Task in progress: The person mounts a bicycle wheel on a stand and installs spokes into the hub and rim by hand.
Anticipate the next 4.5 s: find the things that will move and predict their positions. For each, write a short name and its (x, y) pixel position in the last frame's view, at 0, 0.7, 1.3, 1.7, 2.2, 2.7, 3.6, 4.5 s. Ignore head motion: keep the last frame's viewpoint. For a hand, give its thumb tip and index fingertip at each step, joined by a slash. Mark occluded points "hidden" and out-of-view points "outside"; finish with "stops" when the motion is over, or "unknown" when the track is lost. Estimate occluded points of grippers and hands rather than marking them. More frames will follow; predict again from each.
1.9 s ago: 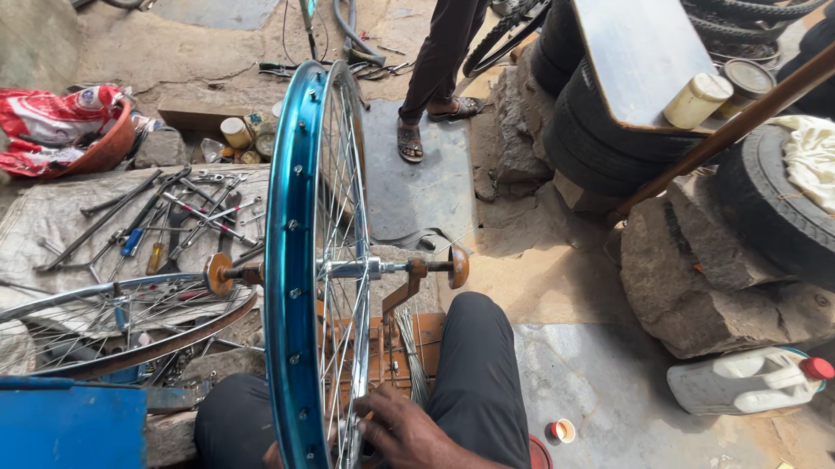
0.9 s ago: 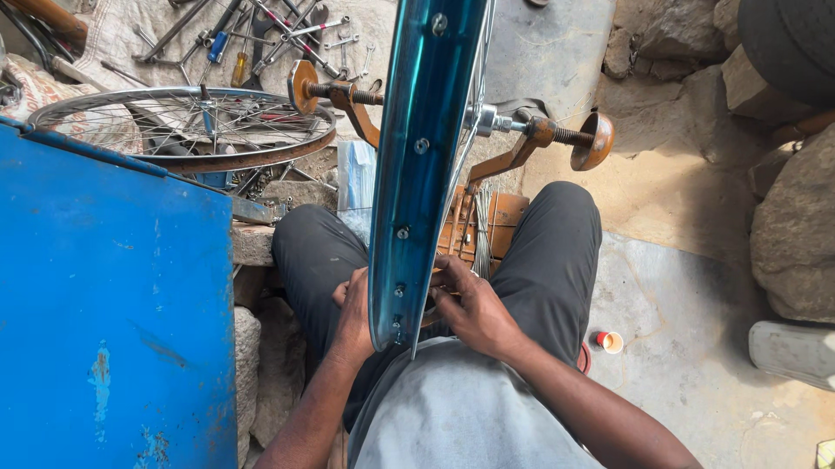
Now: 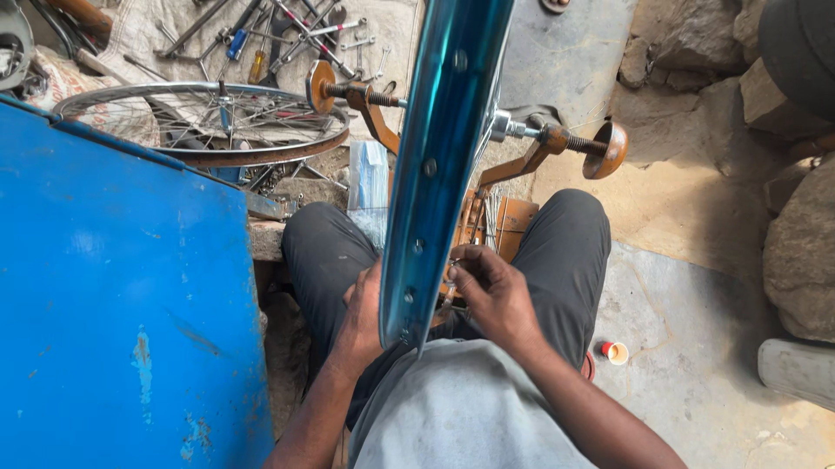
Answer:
small metal spoke wrench: (453, 271) (442, 281) (433, 289) (433, 289) (433, 288) (432, 286) hidden hidden
left hand: (428, 297)/(411, 270) (422, 306)/(410, 273) (426, 300)/(405, 277) (423, 306)/(405, 267) (423, 296)/(394, 242) (419, 297)/(402, 253) (420, 285)/(403, 247) (429, 287)/(408, 260)
right hand: (452, 270)/(450, 257) (432, 284)/(438, 281) (434, 289)/(431, 278) (428, 290)/(432, 279) (434, 289)/(433, 264) (433, 289)/(434, 258) (436, 287)/(425, 268) (440, 285)/(430, 269)

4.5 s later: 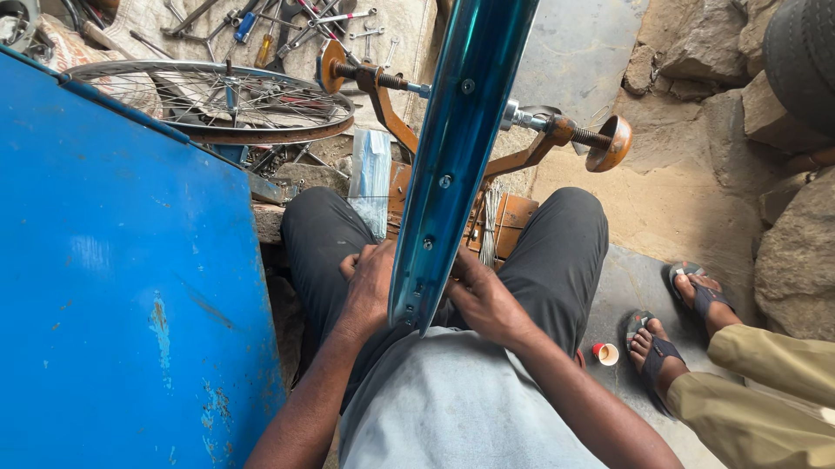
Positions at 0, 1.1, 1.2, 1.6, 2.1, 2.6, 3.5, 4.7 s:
small metal spoke wrench: hidden hidden hidden (467, 267) hidden hidden hidden (448, 288)
left hand: (432, 278)/(412, 252) (436, 280)/(423, 254) (435, 280)/(420, 254) (438, 279)/(420, 244) (426, 283)/(412, 262) (416, 297)/(403, 273) (418, 305)/(402, 277) (420, 305)/(405, 281)
right hand: (443, 277)/(434, 261) (451, 271)/(446, 263) (446, 276)/(441, 262) (459, 262)/(456, 260) (437, 274)/(434, 264) (449, 271)/(436, 263) (440, 278)/(432, 262) (446, 287)/(431, 271)

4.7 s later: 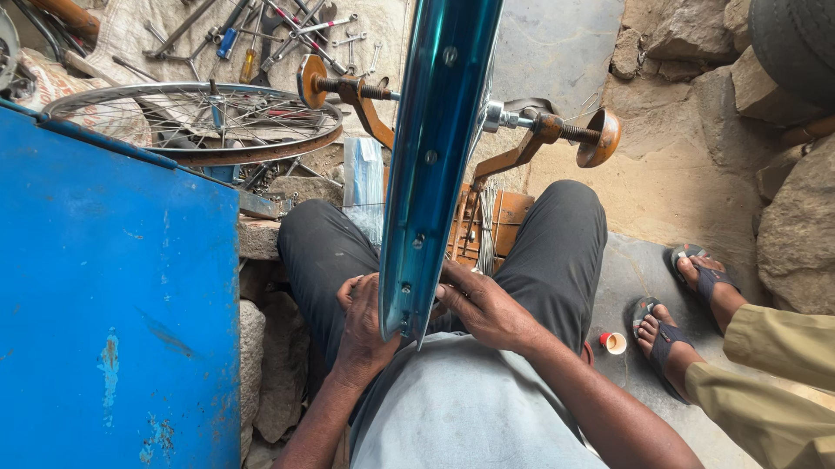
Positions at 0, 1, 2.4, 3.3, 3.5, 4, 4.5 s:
left hand: (415, 308)/(398, 285) (416, 316)/(411, 302) (418, 316)/(411, 302) (419, 317)/(398, 292) (417, 313)/(412, 300) (412, 318)/(405, 301) (411, 311)/(404, 299)
right hand: (437, 289)/(422, 274) (430, 286)/(426, 275) (436, 284)/(429, 278) (431, 282)/(421, 271) (436, 298)/(420, 276) (454, 272)/(449, 259) (434, 285)/(427, 278)

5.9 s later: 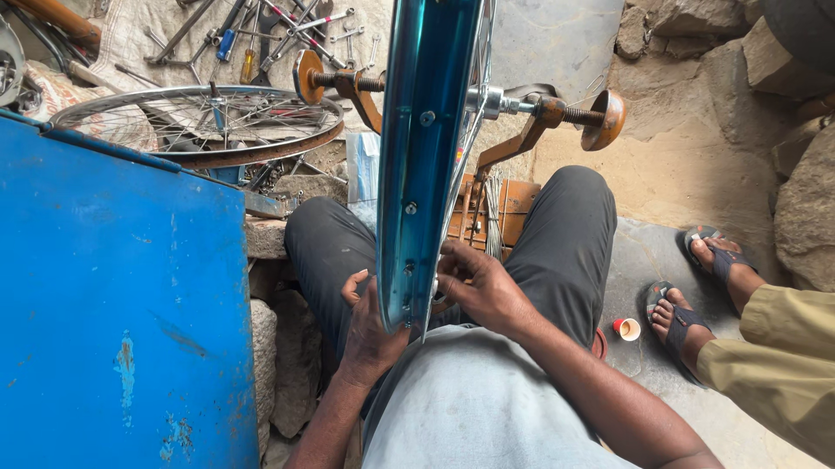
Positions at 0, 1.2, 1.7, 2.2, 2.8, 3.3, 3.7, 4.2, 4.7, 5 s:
blue-rimmed bicycle wheel: (427, 138) (421, 139) (423, 142) (422, 141) (411, 131) (407, 130) (405, 133) (408, 130) (418, 125) (422, 128)
left hand: (422, 308)/(408, 289) (424, 311)/(421, 299) (425, 315)/(416, 296) (425, 315)/(414, 297) (415, 309)/(399, 287) (411, 307)/(400, 287) (416, 309)/(402, 285) (416, 306)/(407, 281) (418, 314)/(413, 286) (400, 306)/(401, 285)

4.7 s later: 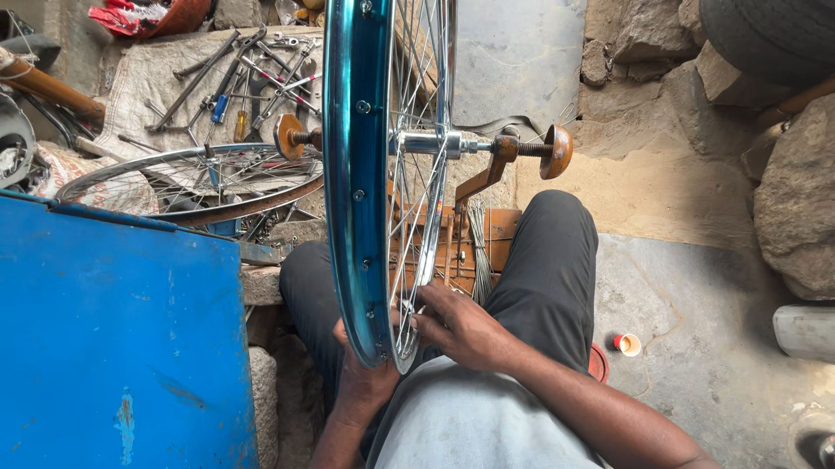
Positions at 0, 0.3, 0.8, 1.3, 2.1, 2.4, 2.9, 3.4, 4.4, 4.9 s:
blue-rimmed bicycle wheel: (389, 167) (393, 169) (394, 171) (392, 167) (380, 174) (368, 173) (379, 174) stops
small metal spoke wrench: (411, 310) (420, 305) (418, 302) (416, 298) (415, 300) (412, 311) (419, 309) (419, 304) (420, 294) (416, 297)
left hand: (406, 344)/(396, 317) (388, 338)/(387, 317) (405, 307)/(399, 306) (405, 303)/(393, 295) (405, 298)/(402, 291) (408, 301)/(395, 287) (400, 313)/(401, 295) (394, 305)/(394, 297) (400, 290)/(408, 302) (399, 283)/(405, 301)
right hand: (416, 320)/(409, 298) (426, 305)/(418, 294) (426, 305)/(413, 304) (422, 302)/(418, 290) (417, 311)/(411, 293) (417, 320)/(417, 306) (418, 309)/(421, 289) (419, 297)/(421, 290) (424, 295)/(418, 281) (419, 303)/(417, 289)

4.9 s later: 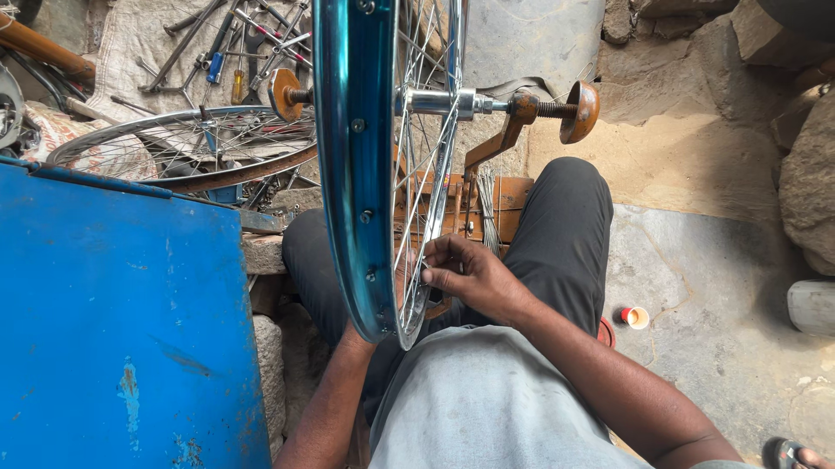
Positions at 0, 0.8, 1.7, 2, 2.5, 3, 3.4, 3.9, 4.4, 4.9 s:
left hand: (407, 254)/(412, 272) (404, 283)/(400, 266) (413, 270)/(406, 261) (411, 275)/(411, 258) (410, 271)/(405, 265) (427, 260)/(420, 243) (410, 271)/(408, 259) (422, 270)/(410, 273) (418, 275)/(414, 269) (413, 260)/(411, 253)
right hand: (427, 275)/(425, 261) (429, 280)/(428, 260) (434, 266)/(431, 250) (432, 285)/(425, 261) (434, 277)/(435, 261) (436, 264)/(437, 251) (437, 267)/(441, 255) (444, 267)/(440, 244) (431, 280)/(428, 264) (436, 269)/(431, 264)

